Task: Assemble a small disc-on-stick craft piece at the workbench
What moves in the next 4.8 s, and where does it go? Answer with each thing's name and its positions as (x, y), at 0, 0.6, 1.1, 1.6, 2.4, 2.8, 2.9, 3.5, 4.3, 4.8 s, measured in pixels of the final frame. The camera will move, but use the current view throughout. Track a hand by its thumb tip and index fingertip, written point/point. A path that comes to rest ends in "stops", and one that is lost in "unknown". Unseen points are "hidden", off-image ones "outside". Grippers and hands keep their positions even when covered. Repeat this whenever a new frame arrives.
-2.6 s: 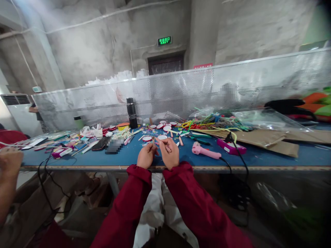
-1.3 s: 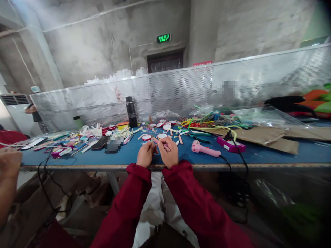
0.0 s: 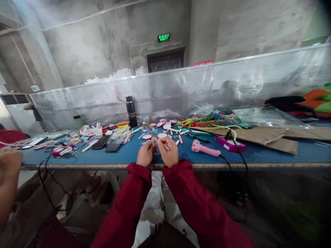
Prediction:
thin pink craft stick: (162, 143) (161, 141) (162, 142) (165, 143) (170, 143) (168, 125) (167, 122) (166, 121) hidden hidden
small wooden stick piece: (153, 141) (153, 140) (154, 141) (154, 141) (156, 145) (156, 138) (153, 128) (152, 127) (158, 141) (159, 141)
left hand: (155, 145)/(156, 148) (155, 145)/(157, 148) (155, 145)/(157, 149) (154, 145)/(157, 148) (160, 150)/(159, 154) (159, 141)/(157, 144) (156, 130)/(155, 132) (160, 133)/(157, 135) (164, 143)/(159, 144) (164, 143)/(159, 144)

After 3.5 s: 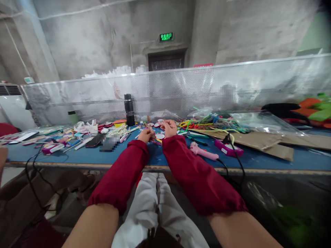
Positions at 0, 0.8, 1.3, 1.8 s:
small wooden stick piece: (150, 128) (155, 142) stops
left hand: (157, 135)/(154, 136) (161, 145)/(156, 146) stops
right hand: (163, 123)/(163, 125) (163, 126)/(163, 131) stops

